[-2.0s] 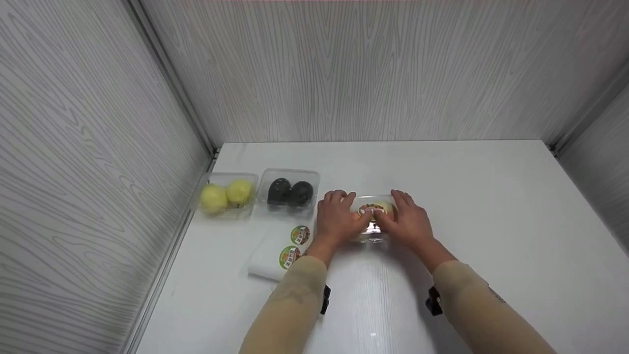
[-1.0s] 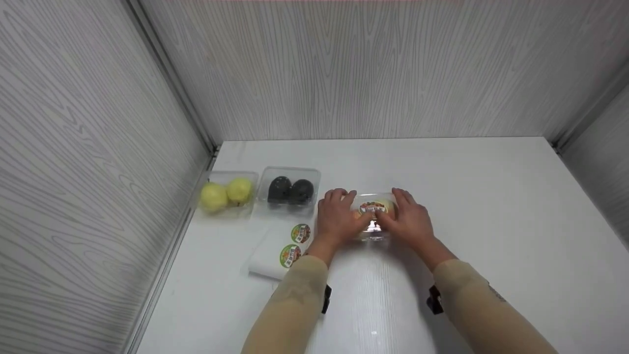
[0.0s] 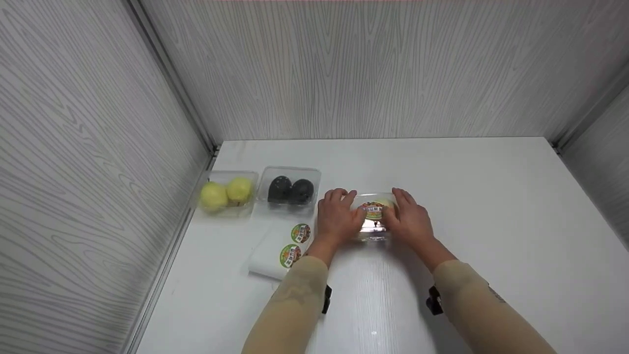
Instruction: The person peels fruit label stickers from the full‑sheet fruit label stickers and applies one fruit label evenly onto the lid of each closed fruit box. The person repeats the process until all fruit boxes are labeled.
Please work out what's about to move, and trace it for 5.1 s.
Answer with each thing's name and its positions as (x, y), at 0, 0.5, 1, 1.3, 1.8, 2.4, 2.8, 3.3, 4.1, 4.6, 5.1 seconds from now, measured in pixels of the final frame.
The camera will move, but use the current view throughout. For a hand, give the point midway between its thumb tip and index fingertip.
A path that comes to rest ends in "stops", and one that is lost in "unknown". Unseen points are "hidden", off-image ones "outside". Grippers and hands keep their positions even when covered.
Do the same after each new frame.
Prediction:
clear plastic box of peaches: (372, 216) (374, 216) (374, 217) (374, 217) (380, 213) (397, 204) (411, 196) (431, 187) (454, 175) (464, 171) (466, 170)
left hand: (355, 194) (358, 198) (353, 216) (352, 216) (359, 211) (376, 202) (391, 194) (412, 184) (435, 173) (446, 169) (446, 167)
right hand: (386, 193) (387, 197) (389, 210) (391, 213) (397, 210) (415, 202) (429, 194) (450, 184) (473, 172) (483, 168) (485, 166)

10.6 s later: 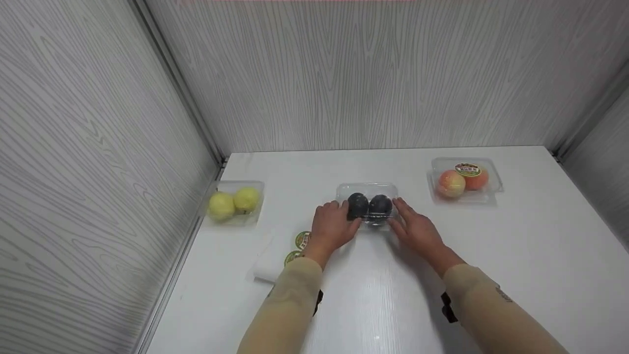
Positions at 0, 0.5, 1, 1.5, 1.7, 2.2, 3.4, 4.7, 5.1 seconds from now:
clear plastic box of dark fruit: (369, 206) (380, 208) (386, 213) stops
left hand: (349, 206) (360, 209) (366, 213) (368, 216) (368, 214) (336, 199) (275, 222) (285, 229) (292, 225)
right hand: (388, 205) (401, 208) (407, 211) (410, 213) (409, 212) (401, 207) (308, 247) (305, 260) (307, 250)

